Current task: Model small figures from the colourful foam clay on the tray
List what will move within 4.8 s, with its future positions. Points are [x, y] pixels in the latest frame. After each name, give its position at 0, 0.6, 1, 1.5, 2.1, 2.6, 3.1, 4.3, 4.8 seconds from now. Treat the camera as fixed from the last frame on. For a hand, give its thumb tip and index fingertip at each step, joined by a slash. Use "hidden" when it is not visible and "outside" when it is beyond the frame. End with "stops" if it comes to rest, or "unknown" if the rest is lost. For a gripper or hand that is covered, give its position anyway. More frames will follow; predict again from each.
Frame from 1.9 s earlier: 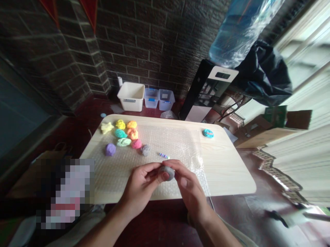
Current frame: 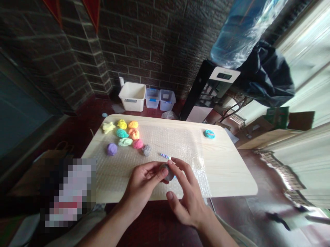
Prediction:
right hand: [168, 194]/[169, 162] [174, 191]/[171, 163] [177, 188]/[170, 163] [164, 192]/[165, 162] [181, 177]/[170, 164] [172, 184]/[168, 162] [171, 190]/[169, 161] [164, 189]/[164, 163] [174, 182]/[168, 164]

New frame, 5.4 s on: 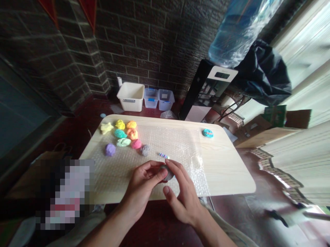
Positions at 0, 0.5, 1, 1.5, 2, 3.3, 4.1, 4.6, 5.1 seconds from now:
left hand: [170, 169]/[168, 165] [169, 167]/[165, 163] [168, 169]/[163, 165] [169, 169]/[165, 165] [169, 170]/[163, 165] [169, 170]/[164, 165] [166, 166]/[161, 162] [166, 167]/[160, 162] [168, 167]/[163, 163]
right hand: [164, 189]/[164, 162] [170, 188]/[169, 161] [164, 188]/[166, 162] [163, 191]/[164, 161] [178, 179]/[167, 164] [173, 182]/[166, 162] [164, 191]/[167, 162] [178, 182]/[166, 160] [164, 190]/[167, 160]

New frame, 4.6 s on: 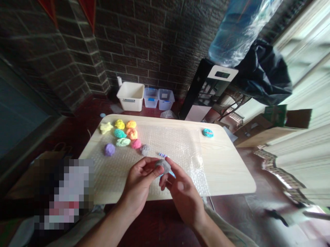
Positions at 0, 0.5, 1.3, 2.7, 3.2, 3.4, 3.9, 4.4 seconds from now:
right hand: [178, 183]/[166, 160] [164, 190]/[167, 160] [164, 192]/[166, 163] [168, 189]/[169, 161] [170, 187]/[169, 161] [165, 187]/[165, 161] [166, 189]/[168, 161] [173, 184]/[170, 160]

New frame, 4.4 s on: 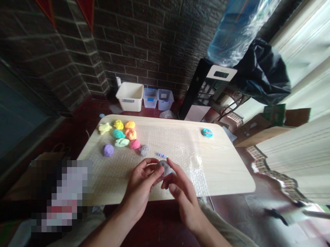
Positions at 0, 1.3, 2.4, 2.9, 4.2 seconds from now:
right hand: [171, 184]/[168, 160] [164, 192]/[167, 162] [168, 188]/[166, 162] [174, 186]/[166, 162] [174, 186]/[166, 163]

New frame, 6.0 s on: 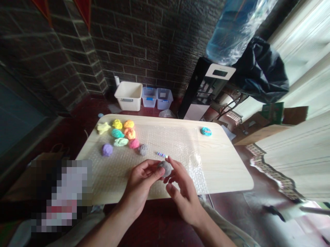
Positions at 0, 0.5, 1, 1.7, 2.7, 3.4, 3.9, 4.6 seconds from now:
right hand: [167, 187]/[169, 160] [178, 182]/[166, 165] [166, 190]/[167, 162] [173, 184]/[168, 162] [165, 190]/[165, 162] [175, 182]/[168, 162] [166, 190]/[164, 162] [170, 185]/[167, 163]

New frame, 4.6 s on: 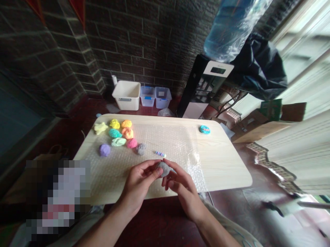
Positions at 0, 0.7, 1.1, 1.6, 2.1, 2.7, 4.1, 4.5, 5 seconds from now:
right hand: [167, 184]/[164, 162] [164, 189]/[163, 161] [163, 189]/[161, 162] [168, 184]/[165, 161] [175, 181]/[164, 161] [165, 185]/[164, 161] [169, 185]/[164, 162] [170, 184]/[168, 160] [164, 190]/[161, 162]

